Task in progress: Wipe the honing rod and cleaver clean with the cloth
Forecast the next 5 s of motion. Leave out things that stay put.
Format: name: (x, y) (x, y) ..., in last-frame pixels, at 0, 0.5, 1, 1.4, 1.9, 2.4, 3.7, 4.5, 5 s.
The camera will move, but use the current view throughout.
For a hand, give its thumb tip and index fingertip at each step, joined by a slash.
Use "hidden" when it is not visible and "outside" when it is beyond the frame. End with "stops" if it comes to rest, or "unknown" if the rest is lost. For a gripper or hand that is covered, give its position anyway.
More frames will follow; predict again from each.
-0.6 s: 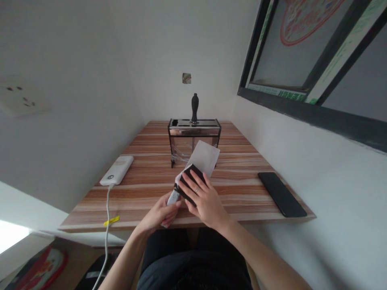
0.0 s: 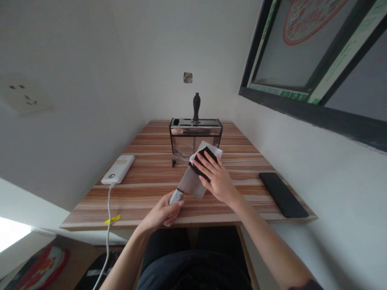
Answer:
folded black and white cloth: (204, 162) (208, 147) (200, 167) (190, 183) (199, 161) (207, 149) (202, 158) (190, 177) (190, 174)
right hand: (201, 177)/(192, 161) (206, 157)/(199, 143) (196, 181)/(187, 166) (189, 200)/(177, 184) (195, 175)/(187, 160) (203, 158)/(198, 144) (199, 171)/(191, 155) (187, 193)/(178, 176) (188, 188)/(179, 173)

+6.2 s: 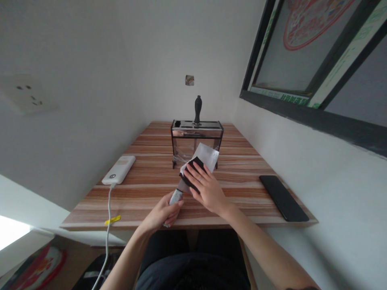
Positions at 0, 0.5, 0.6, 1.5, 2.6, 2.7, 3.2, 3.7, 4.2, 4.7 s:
folded black and white cloth: (193, 173) (189, 180) (192, 175) (206, 159) (201, 161) (204, 156) (207, 153) (189, 183) (196, 170) (207, 151)
right hand: (191, 188)/(182, 172) (189, 194)/(179, 179) (191, 189)/(182, 174) (203, 171)/(196, 157) (200, 175)/(191, 161) (202, 170)/(193, 156) (204, 167)/(197, 152) (189, 198)/(179, 182) (195, 183)/(186, 168) (203, 161)/(198, 147)

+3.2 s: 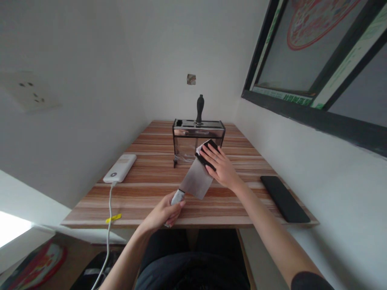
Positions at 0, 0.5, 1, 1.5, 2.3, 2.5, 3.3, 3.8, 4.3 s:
folded black and white cloth: (208, 153) (190, 183) (197, 169) (208, 150) (190, 181) (196, 171) (209, 150) (225, 148) (214, 191)
left hand: (186, 202)/(180, 204) (185, 200)/(179, 202) (186, 201)/(180, 203) (185, 202)/(180, 204) (185, 201)/(180, 203) (185, 201)/(180, 204) (186, 202)/(181, 204) (185, 201)/(180, 203) (177, 193)/(185, 201)
right hand: (206, 166)/(198, 152) (190, 198)/(180, 182) (196, 182)/(187, 168) (205, 161)/(200, 146) (189, 196)/(179, 180) (194, 184)/(186, 168) (206, 159)/(200, 144) (228, 153)/(225, 139) (223, 191)/(220, 186)

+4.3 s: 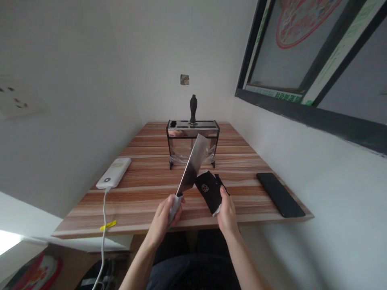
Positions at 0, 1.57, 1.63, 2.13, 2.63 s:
steel cleaver with a pale handle: (190, 172) (201, 172) (201, 173) (197, 171) hidden
folded black and white cloth: (211, 191) (237, 181) (233, 179) (197, 180) (188, 185)
left hand: (173, 196)/(182, 203) (199, 206)/(194, 209) (200, 206)/(195, 209) (196, 206)/(195, 206) unknown
right hand: (220, 191)/(217, 186) (237, 188)/(235, 171) (232, 188)/(231, 170) (193, 196)/(184, 178) (183, 205)/(171, 188)

